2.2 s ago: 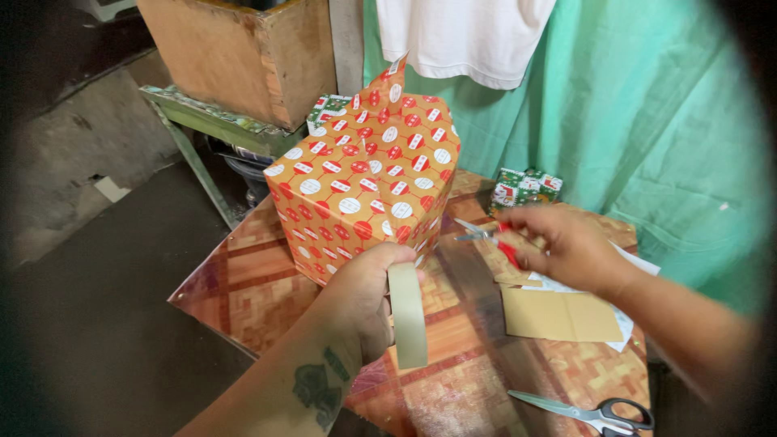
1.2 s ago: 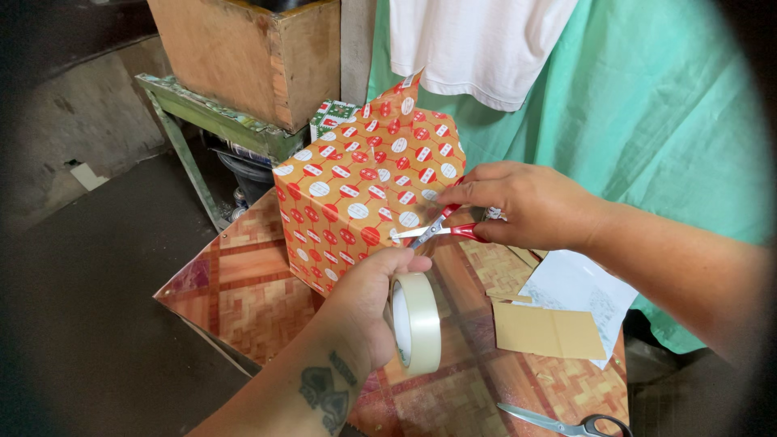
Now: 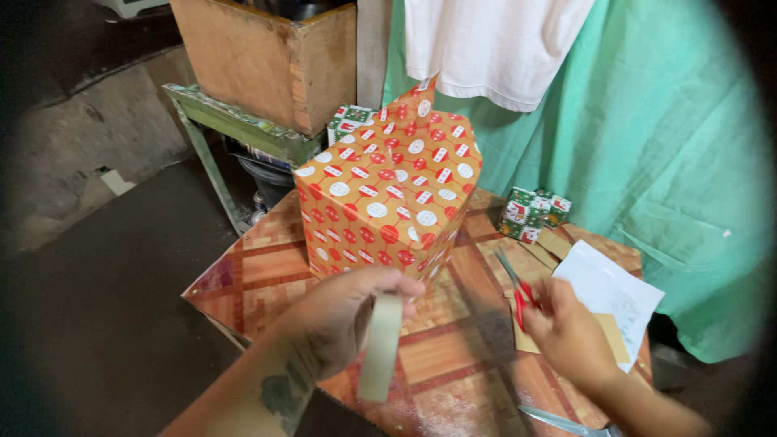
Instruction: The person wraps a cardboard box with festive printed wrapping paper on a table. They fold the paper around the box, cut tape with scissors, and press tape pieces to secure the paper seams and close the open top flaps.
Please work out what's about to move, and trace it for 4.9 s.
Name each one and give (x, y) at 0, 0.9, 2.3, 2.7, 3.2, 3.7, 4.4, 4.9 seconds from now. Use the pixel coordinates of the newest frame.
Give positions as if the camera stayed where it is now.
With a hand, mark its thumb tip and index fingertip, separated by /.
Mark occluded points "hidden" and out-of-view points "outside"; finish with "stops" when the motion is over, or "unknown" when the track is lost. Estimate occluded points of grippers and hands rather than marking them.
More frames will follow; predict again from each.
roll of clear tape: (379, 346) (325, 221) (277, 204) (268, 180) (292, 191) (297, 208) (286, 146) (309, 203)
small red-handled scissors: (518, 290) (477, 375) (436, 360) stops
box in orange festive wrapping paper: (388, 198) (372, 203) (370, 207) (388, 221) (384, 216) stops
left hand: (403, 280)/(410, 290) (343, 163)/(356, 175) (293, 138)/(310, 149) (286, 109)/(309, 126) (322, 118)/(347, 138) (282, 137)/(354, 146) (266, 162)/(293, 181) (332, 146)/(315, 185)
right hand: (521, 308)/(531, 294) (505, 384)/(508, 388) (389, 249)/(379, 215) (462, 234)/(440, 221) (362, 87)/(359, 97) (347, 99)/(358, 116) (376, 112)/(379, 123) (386, 145)/(385, 154)

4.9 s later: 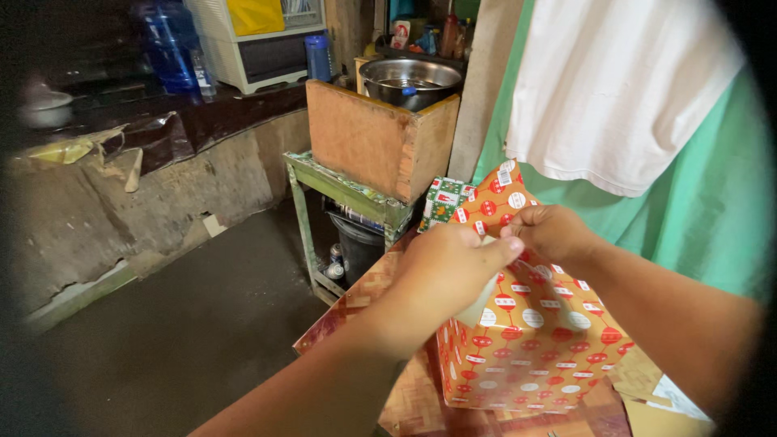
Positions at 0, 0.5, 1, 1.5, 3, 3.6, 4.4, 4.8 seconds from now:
roll of clear tape: (478, 297) (502, 278) (473, 297) (477, 317) (480, 317) (473, 312) stops
left hand: (513, 251)/(479, 279) (521, 276)/(534, 278) (494, 271)/(489, 286) (510, 280)/(506, 294) (497, 278)/(506, 296) (474, 269)/(480, 296) (480, 295)/(480, 299) (477, 306)/(476, 305)
right hand: (510, 230)/(507, 238) (498, 226)/(498, 238) (495, 238)/(497, 239) (489, 243)/(493, 250) (528, 335)/(488, 312) (530, 324)/(496, 284) outside outside

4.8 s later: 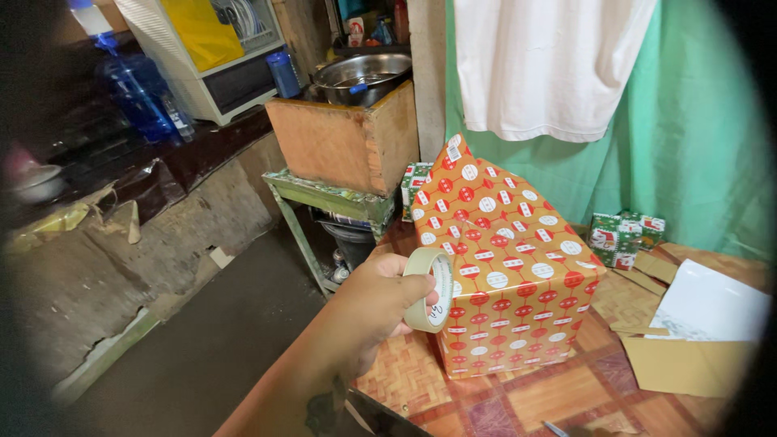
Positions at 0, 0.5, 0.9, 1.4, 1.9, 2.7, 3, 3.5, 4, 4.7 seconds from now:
roll of clear tape: (427, 289) (428, 289) (423, 287) (423, 275) (425, 272) (426, 281) (423, 263) (360, 245) (365, 258) (372, 275)
small red-handled scissors: (562, 432) (524, 256) (432, 238) (448, 235) (516, 277) (491, 283) (492, 292) (515, 233) (501, 247) (470, 246)
left hand: (429, 280)/(434, 280) (425, 278)/(442, 276) (416, 271)/(428, 270) (426, 241)/(430, 260) (424, 231)/(433, 252) (428, 241)/(435, 259) (426, 223)/(434, 243) (407, 246)/(406, 250) (446, 285)/(448, 294) (456, 280)/(403, 253)
right hand: (614, 406)/(621, 405) (540, 279)/(529, 255) (446, 261)/(440, 243) (457, 250)/(446, 234) (550, 294)/(502, 261) (523, 286)/(484, 269) (524, 300)/(489, 278) (531, 262)/(525, 225) (518, 277)/(517, 232) (487, 267)/(475, 237)

